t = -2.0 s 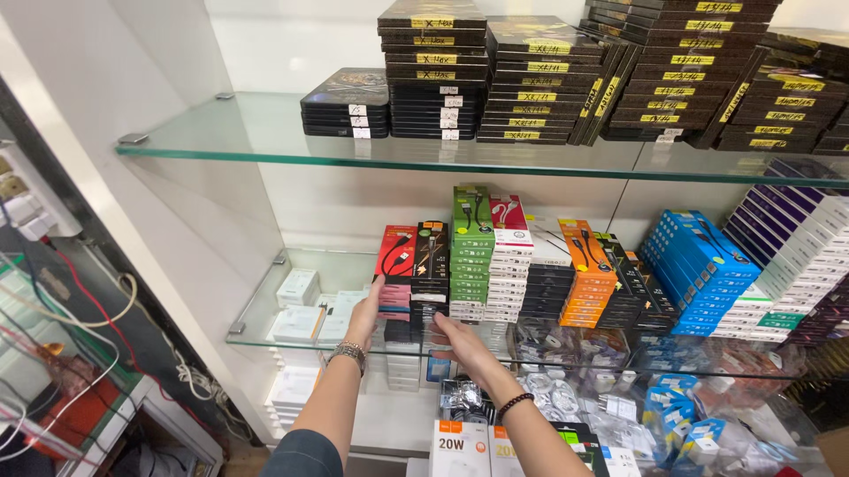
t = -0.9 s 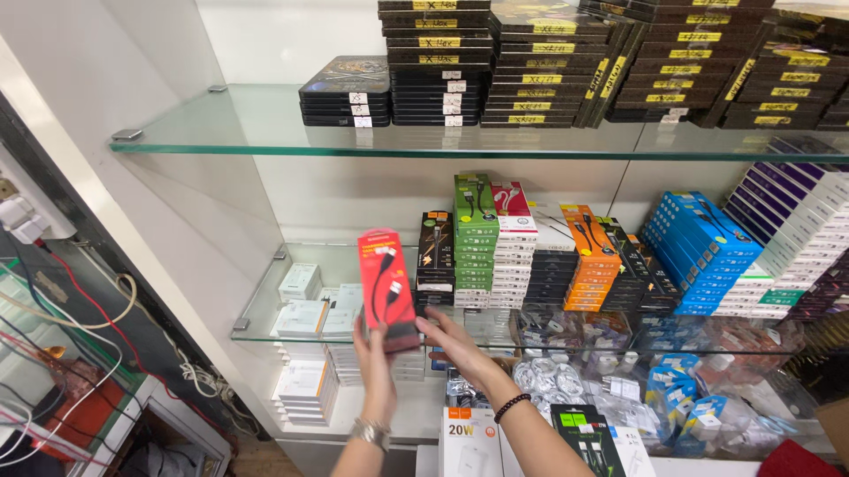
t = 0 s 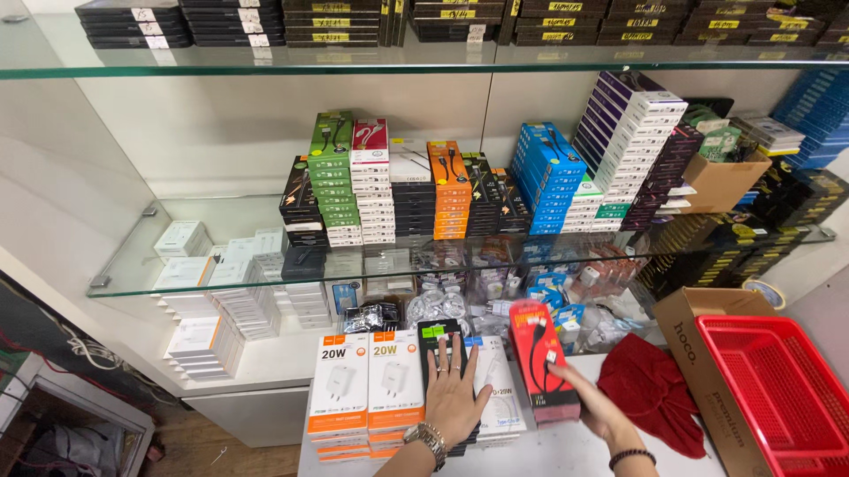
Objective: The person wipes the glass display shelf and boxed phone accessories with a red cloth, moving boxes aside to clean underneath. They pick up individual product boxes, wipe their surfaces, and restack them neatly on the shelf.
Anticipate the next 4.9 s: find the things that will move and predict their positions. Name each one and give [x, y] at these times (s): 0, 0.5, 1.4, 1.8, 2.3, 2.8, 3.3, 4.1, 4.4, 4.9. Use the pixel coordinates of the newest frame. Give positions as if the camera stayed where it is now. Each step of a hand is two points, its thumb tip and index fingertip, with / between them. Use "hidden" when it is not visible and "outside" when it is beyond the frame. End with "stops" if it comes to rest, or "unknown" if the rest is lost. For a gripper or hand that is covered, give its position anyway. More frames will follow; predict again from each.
stack of red cable boxes: [541, 355] [529, 383] [531, 372] stops
stack of black cable boxes: [300, 196] [300, 196] [300, 196] [300, 196] [306, 193] [294, 203] [326, 275] [589, 378] [585, 387] [580, 383]
left hand: [492, 387]/[475, 344] [483, 395]/[466, 354] [452, 338]/[425, 310] [286, 226]/[284, 236] [305, 194]/[325, 227] [290, 208]/[306, 221] [342, 328]/[315, 307] [494, 388]/[477, 353] [490, 387]/[474, 357] [488, 387]/[473, 360]
right hand: [557, 365]/[548, 359] [537, 389]/[527, 396] [489, 311]/[498, 296] [367, 267]/[366, 265] [346, 286]/[365, 268] [350, 289]/[365, 266] [347, 293]/[360, 268] [605, 384]/[591, 386] [590, 385]/[571, 396] [578, 384]/[568, 399]

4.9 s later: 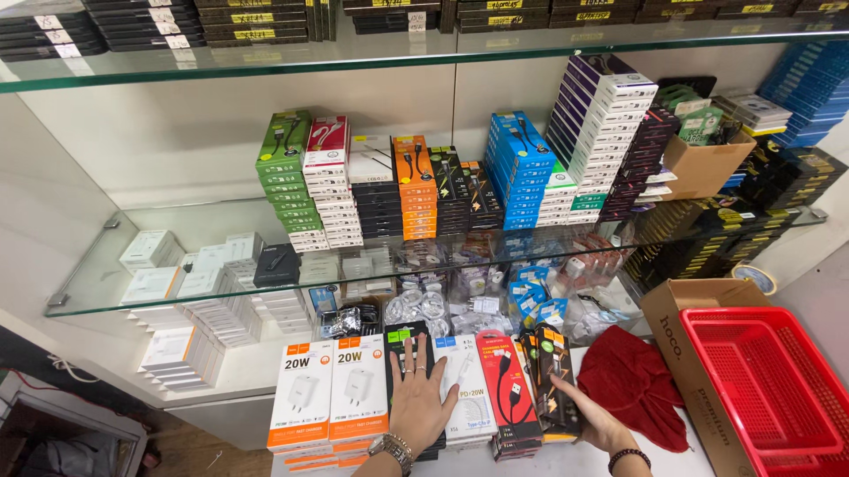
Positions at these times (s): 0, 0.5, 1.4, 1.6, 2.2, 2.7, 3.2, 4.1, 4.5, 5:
stack of black cable boxes: [553, 379] [540, 377] [532, 346] stops
red cloth: [631, 383] [631, 383] [614, 375] [602, 368] [442, 311] [264, 298] [181, 287] [118, 247] [179, 199] [93, 205]
left hand: [457, 387]/[443, 359] [457, 387]/[442, 358] [565, 384]/[554, 367] [579, 364]/[547, 329] [408, 288]/[408, 283] [293, 264]/[310, 257] [207, 297]/[221, 296] [133, 253]/[141, 249] [142, 255]/[144, 252] [136, 252]/[123, 240]
right hand: [555, 378]/[548, 392] [531, 381]/[543, 372] [574, 391]/[579, 381] [565, 328]/[567, 322] [461, 265]/[459, 276] [333, 298]/[349, 252] [253, 249]/[263, 226] [186, 284]/[192, 262] [220, 223]/[239, 202] [151, 233]/[144, 212]

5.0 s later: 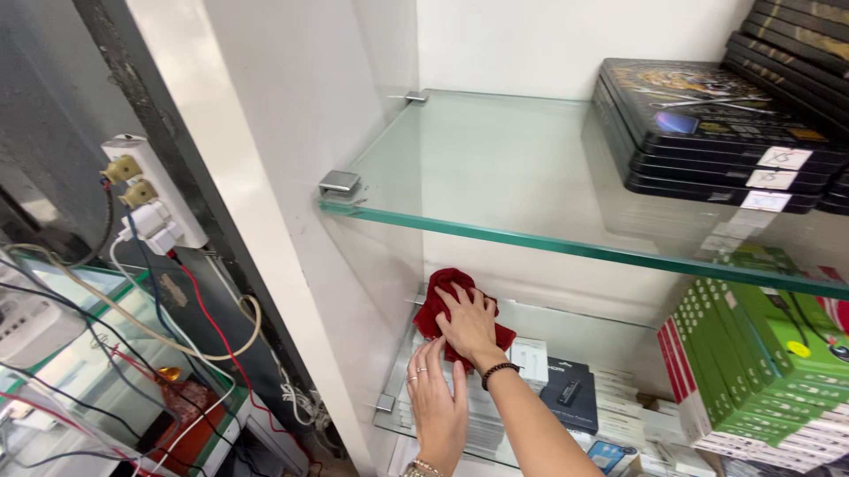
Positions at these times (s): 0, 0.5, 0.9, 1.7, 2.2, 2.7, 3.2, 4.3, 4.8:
red cloth: [460, 315] [520, 415] [590, 444] outside outside [589, 370] [481, 350] [561, 377] outside
left hand: [458, 365]/[440, 341] [476, 385]/[464, 351] [528, 382]/[512, 356] [533, 387]/[522, 382] [521, 380]/[523, 375] [459, 379]/[443, 348] [457, 384]/[426, 342] [451, 374]/[444, 370] outside
right hand: [438, 318]/[434, 290] [513, 418]/[492, 393] [557, 449]/[552, 405] outside outside/[576, 451] [567, 360]/[577, 334] [463, 352]/[455, 326] [526, 370]/[536, 338] outside

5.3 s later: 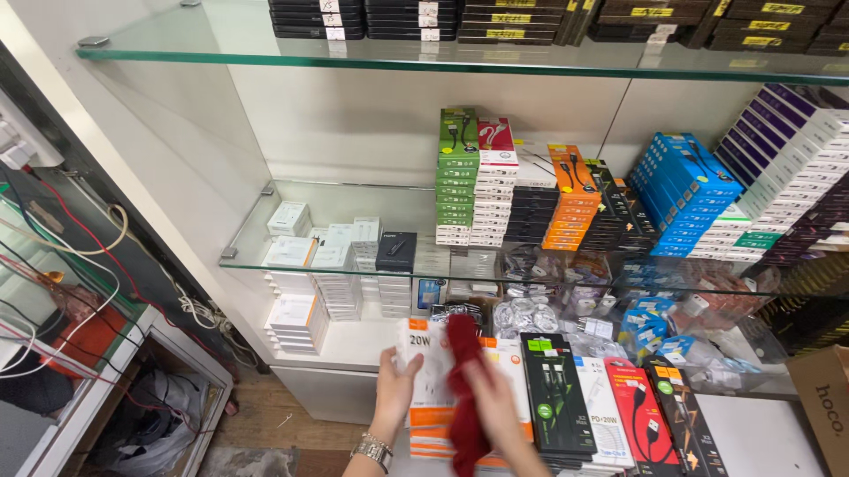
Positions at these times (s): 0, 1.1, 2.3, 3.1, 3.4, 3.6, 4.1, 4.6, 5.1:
red cloth: [466, 391] [511, 343] [470, 339] [480, 333] [480, 333] [480, 333] [480, 333] [480, 333] [501, 383]
white and orange 20W charger box: [430, 370] [480, 349] [421, 322] [351, 274] [293, 210] [284, 194] [275, 193] stops
left hand: [419, 354]/[405, 347] [469, 363]/[470, 322] [389, 308]/[399, 303] [332, 257]/[328, 253] [274, 234]/[278, 233] [267, 210]/[268, 209] [292, 243]/[279, 218] [419, 304]/[423, 298] [470, 345]/[463, 354]
right hand: [469, 363]/[472, 344] [521, 304]/[524, 292] [472, 311]/[469, 298] [374, 292]/[386, 278] [310, 237]/[326, 222] [302, 219]/[322, 205] [297, 224]/[303, 209] [446, 285]/[444, 276] [526, 400]/[518, 373]

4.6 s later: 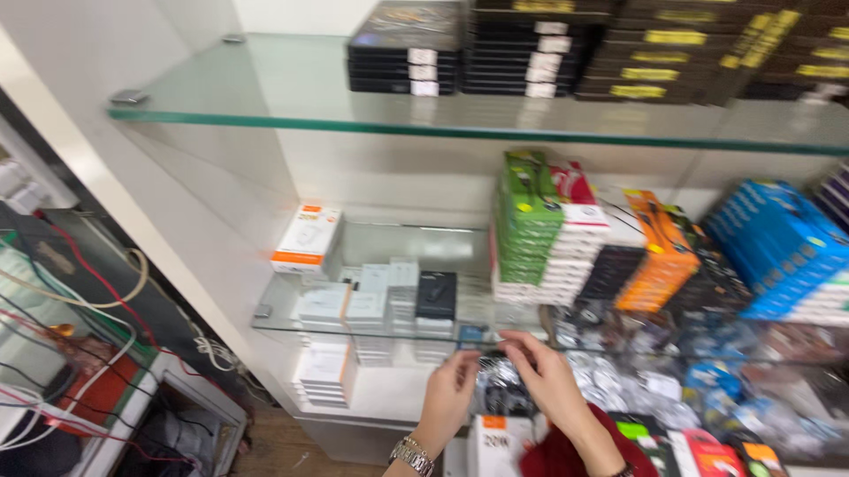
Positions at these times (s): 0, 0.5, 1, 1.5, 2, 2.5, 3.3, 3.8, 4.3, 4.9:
red cloth: [584, 450] outside outside outside [603, 450] outside [572, 439] outside [641, 468] hidden
white and orange 20W charger box: outside outside outside outside [564, 462] [496, 421] [530, 424] [494, 401] [457, 389] [333, 241]
left hand: [475, 368]/[477, 358] [530, 414]/[519, 419] [562, 427]/[539, 425] [522, 401]/[538, 389] [556, 448]/[539, 404] [452, 367]/[448, 356] [502, 357]/[497, 350] [455, 354]/[456, 350] [441, 357]/[415, 333] [305, 277]/[288, 263]
right hand: [510, 351]/[504, 336] outside/[593, 453] [671, 466]/[663, 430] outside/[544, 415] [557, 390]/[547, 368] [556, 442]/[554, 415] [553, 402]/[544, 373] [574, 437]/[556, 414] [558, 418]/[576, 365] [347, 253]/[361, 244]

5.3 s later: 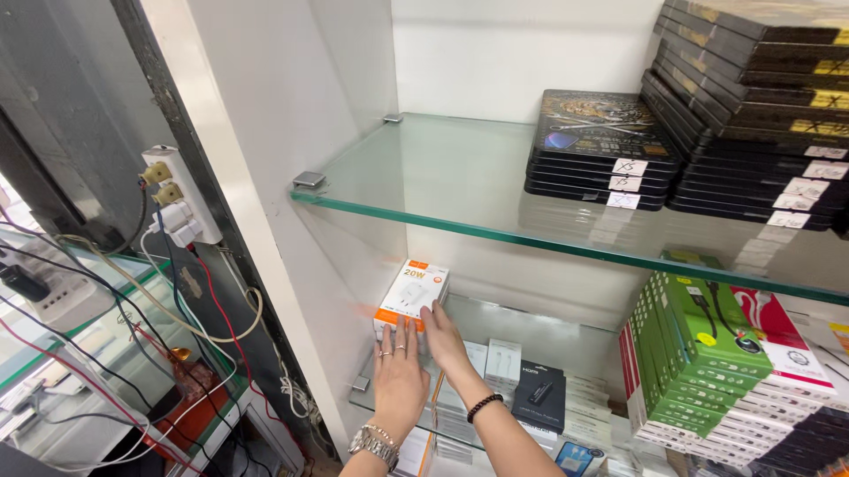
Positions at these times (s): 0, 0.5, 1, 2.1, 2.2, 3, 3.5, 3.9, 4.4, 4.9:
white and orange 20W charger box: outside outside outside outside outside outside outside outside [436, 317] [414, 283]
left hand: [417, 371]/[408, 322] [510, 426]/[497, 385] outside outside outside outside outside outside/[528, 430] [414, 334]/[403, 314] [409, 354]/[399, 309]
right hand: [426, 310]/[435, 302] [510, 387]/[494, 375] outside outside outside outside outside outside [454, 349]/[463, 325] [419, 319]/[436, 299]

